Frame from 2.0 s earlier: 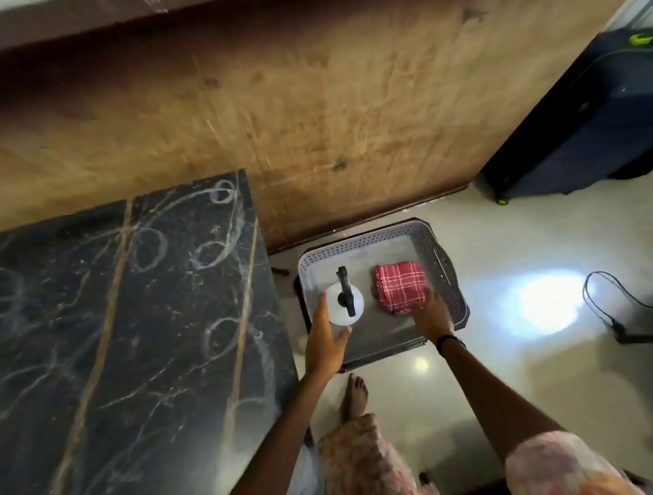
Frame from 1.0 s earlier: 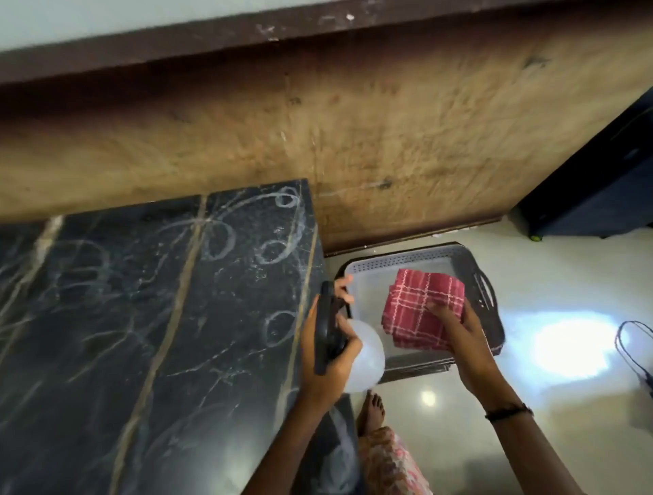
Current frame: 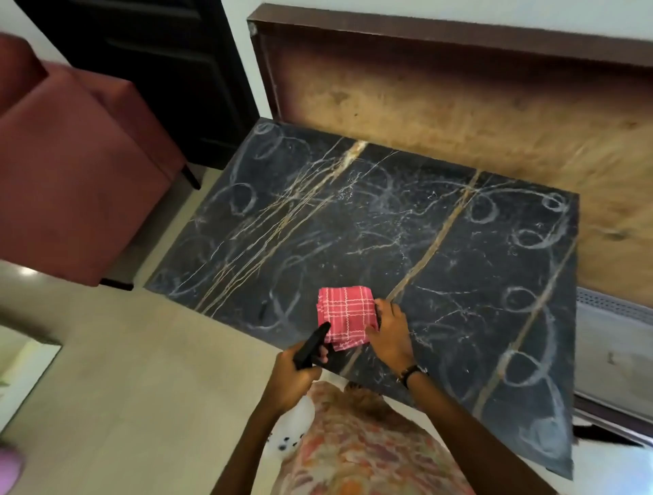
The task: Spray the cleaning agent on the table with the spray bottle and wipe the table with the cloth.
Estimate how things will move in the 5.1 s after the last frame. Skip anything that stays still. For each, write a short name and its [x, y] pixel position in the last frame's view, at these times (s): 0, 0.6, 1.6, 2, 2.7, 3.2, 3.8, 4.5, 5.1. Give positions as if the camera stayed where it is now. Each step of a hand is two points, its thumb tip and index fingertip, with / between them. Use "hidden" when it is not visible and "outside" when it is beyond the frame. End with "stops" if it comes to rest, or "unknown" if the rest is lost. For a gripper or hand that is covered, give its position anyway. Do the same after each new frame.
white spray bottle with black trigger: [297, 393] [312, 380] [326, 372] [307, 390] [307, 368] [222, 338] [90, 310] [95, 304] [85, 311]
red checked cloth: [346, 315] [348, 315] [348, 315] [348, 315] [347, 315] [330, 313] [209, 275] [188, 269] [193, 245]
left hand: [315, 374]/[324, 359] [339, 355]/[339, 354] [340, 349]/[346, 347] [322, 361]/[329, 361] [324, 347]/[323, 340] [237, 323]/[250, 313] [117, 295]/[109, 267] [118, 294]/[114, 264] [109, 302]/[104, 272]
right hand: [367, 324]/[371, 307] [372, 334]/[375, 319] [385, 337]/[385, 322] [380, 337]/[379, 324] [367, 322]/[370, 314] [340, 298]/[341, 297] [209, 304]/[202, 290] [172, 289]/[176, 267] [169, 266]/[181, 241]

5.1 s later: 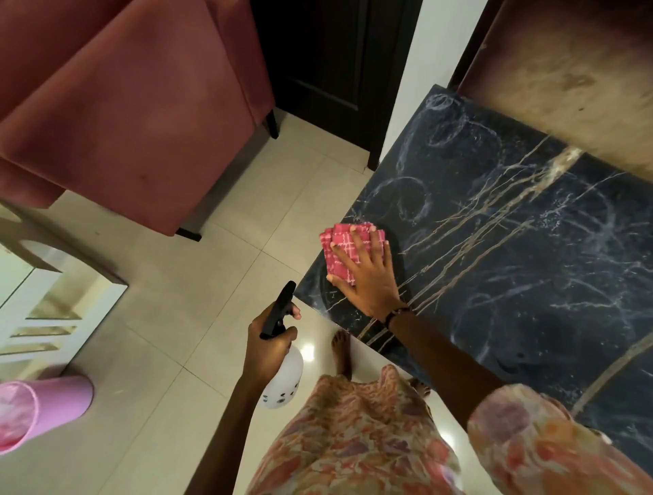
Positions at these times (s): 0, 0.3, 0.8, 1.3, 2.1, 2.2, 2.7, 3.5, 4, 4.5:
white spray bottle with black trigger: [280, 349] [283, 343] [293, 333] [308, 314] [343, 270] [346, 269] [356, 256] [341, 227] [337, 221] [369, 199]
red checked cloth: [353, 252] [374, 296] [358, 284] [375, 217] [391, 196] [385, 221] [418, 169] [395, 179] [407, 177] [432, 212]
left hand: [292, 332]/[302, 301] [294, 325]/[303, 294] [307, 317]/[313, 299] [319, 295]/[331, 284] [356, 257]/[364, 245] [360, 257]/[366, 245] [369, 242]/[380, 229] [355, 215]/[363, 204] [349, 210]/[360, 197] [382, 190]/[396, 176]
right hand: [331, 277]/[338, 244] [364, 326]/[361, 292] [345, 317]/[346, 282] [350, 240]/[361, 208] [365, 220]/[375, 191] [365, 249]/[369, 217] [394, 192]/[403, 165] [370, 205]/[379, 177] [387, 208]/[395, 178] [409, 245]/[417, 212]

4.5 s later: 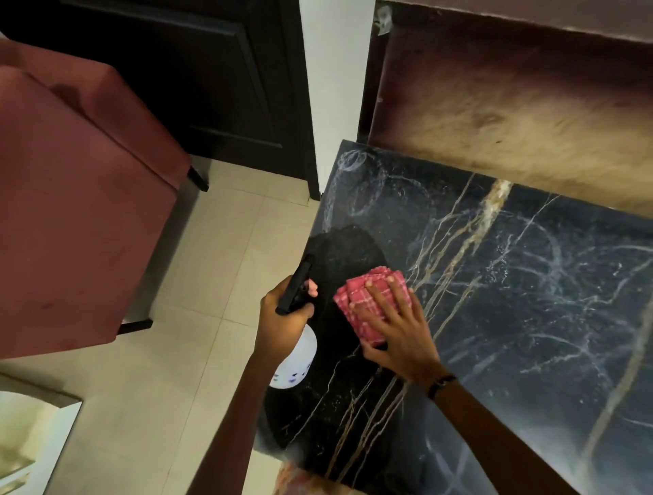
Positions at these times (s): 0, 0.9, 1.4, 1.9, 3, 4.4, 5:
white spray bottle with black trigger: [292, 331] [310, 291] [324, 269] [323, 270] [359, 283] [395, 289] [399, 294]
red checked cloth: [371, 303] [408, 186] [407, 206] [381, 212] [496, 187] [505, 240] [500, 261]
left hand: [305, 309]/[315, 294] [324, 273]/[335, 256] [343, 248]/[350, 240] [345, 247]/[349, 243] [379, 262]/[392, 251] [412, 271]/[423, 261] [423, 277]/[435, 269]
right hand: [358, 342]/[357, 300] [380, 205]/[393, 179] [389, 229]/[396, 199] [363, 238]/[368, 208] [461, 198]/[480, 175] [472, 256]/[483, 229] [466, 276]/[477, 248]

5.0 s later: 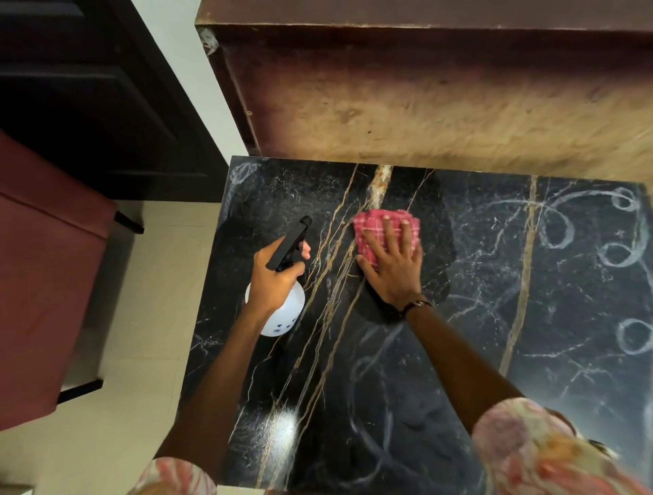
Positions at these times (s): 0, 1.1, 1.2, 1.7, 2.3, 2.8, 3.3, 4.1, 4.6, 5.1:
white spray bottle with black trigger: [281, 285] [263, 414] [266, 417] [270, 411] [278, 425] outside outside outside outside outside
red checked cloth: [387, 237] [377, 343] [393, 315] [385, 372] [383, 413] [319, 416] [333, 402] [357, 420] [443, 408] [505, 439]
left hand: [300, 264]/[310, 254] [292, 378]/[289, 365] [291, 381]/[291, 369] [284, 378]/[286, 374] [296, 389]/[301, 376] [269, 476]/[274, 465] outside outside outside [412, 489]/[427, 483]
right hand: [359, 257]/[368, 230] [370, 378]/[361, 342] [381, 344]/[379, 308] [382, 409]/[370, 374] [384, 459]/[370, 423] [310, 468]/[305, 425] [312, 442]/[316, 396] [339, 462]/[341, 415] [427, 447]/[427, 402] [504, 485]/[488, 438]

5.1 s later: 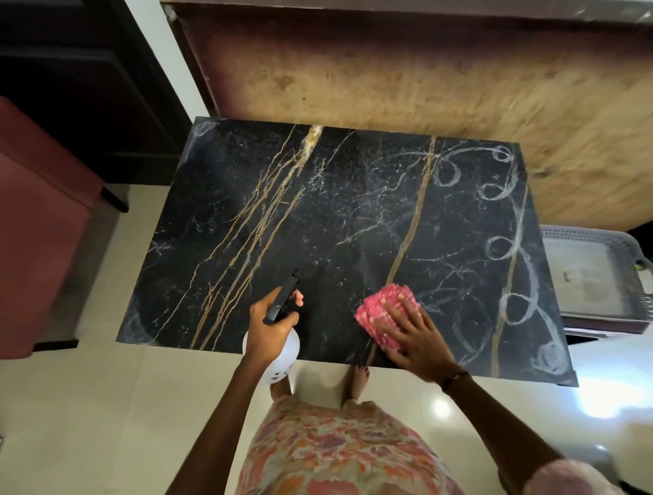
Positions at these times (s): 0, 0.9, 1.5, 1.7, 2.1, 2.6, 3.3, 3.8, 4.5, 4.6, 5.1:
white spray bottle with black trigger: [274, 334] [315, 323] [313, 275] [313, 260] [318, 234] [326, 214] [332, 207] [329, 203] [342, 200] [348, 202] [407, 194]
red checked cloth: [388, 314] [373, 280] [374, 235] [353, 265] [387, 203] [407, 188] [390, 145] [413, 164] [437, 162] [462, 151] [464, 167]
left hand: [294, 315]/[301, 304] [328, 305]/[338, 293] [330, 260]/[336, 252] [331, 245]/[336, 238] [332, 222]/[338, 216] [341, 203]/[347, 197] [350, 195]/[356, 189] [347, 190]/[352, 187] [360, 189]/[365, 182] [366, 191]/[371, 184] [423, 183]/[423, 177]
right hand: [384, 346]/[377, 317] [365, 311]/[359, 283] [358, 257]/[359, 234] [352, 295]/[342, 271] [369, 221]/[373, 200] [393, 206]/[397, 187] [370, 159]/[379, 141] [399, 181]/[404, 164] [427, 182]/[430, 165] [443, 165]/[450, 149] [455, 190]/[455, 168]

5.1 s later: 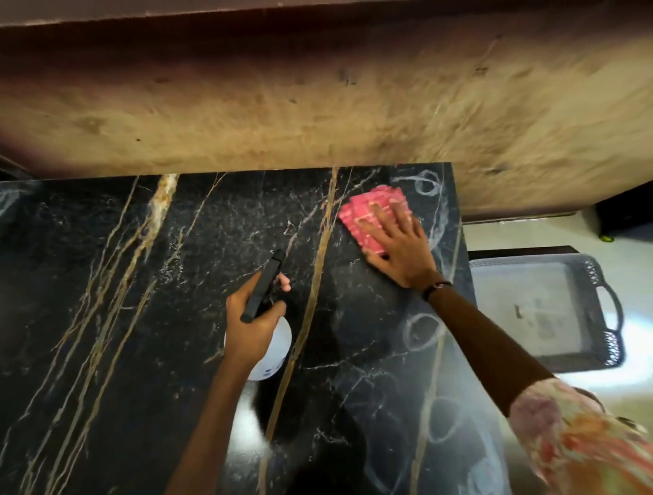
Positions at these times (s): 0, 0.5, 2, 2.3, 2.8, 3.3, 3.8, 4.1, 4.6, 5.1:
white spray bottle with black trigger: [260, 326] [287, 343] [291, 473] [293, 472] outside outside outside outside outside outside
red checked cloth: [374, 216] [374, 259] [394, 277] [308, 341] [472, 345] [363, 460] [439, 418] [340, 489] [450, 409] [431, 485]
left hand: [284, 301]/[290, 283] [309, 318]/[317, 300] [310, 431]/[319, 415] [313, 433]/[316, 412] [333, 463]/[339, 438] [347, 486]/[357, 478] outside outside outside outside
right hand: [365, 251]/[364, 216] [369, 294]/[362, 262] [384, 311]/[378, 277] [313, 383]/[296, 349] [458, 379]/[456, 339] outside/[350, 488] [421, 459]/[420, 415] outside [430, 446]/[428, 398] outside/[417, 489]

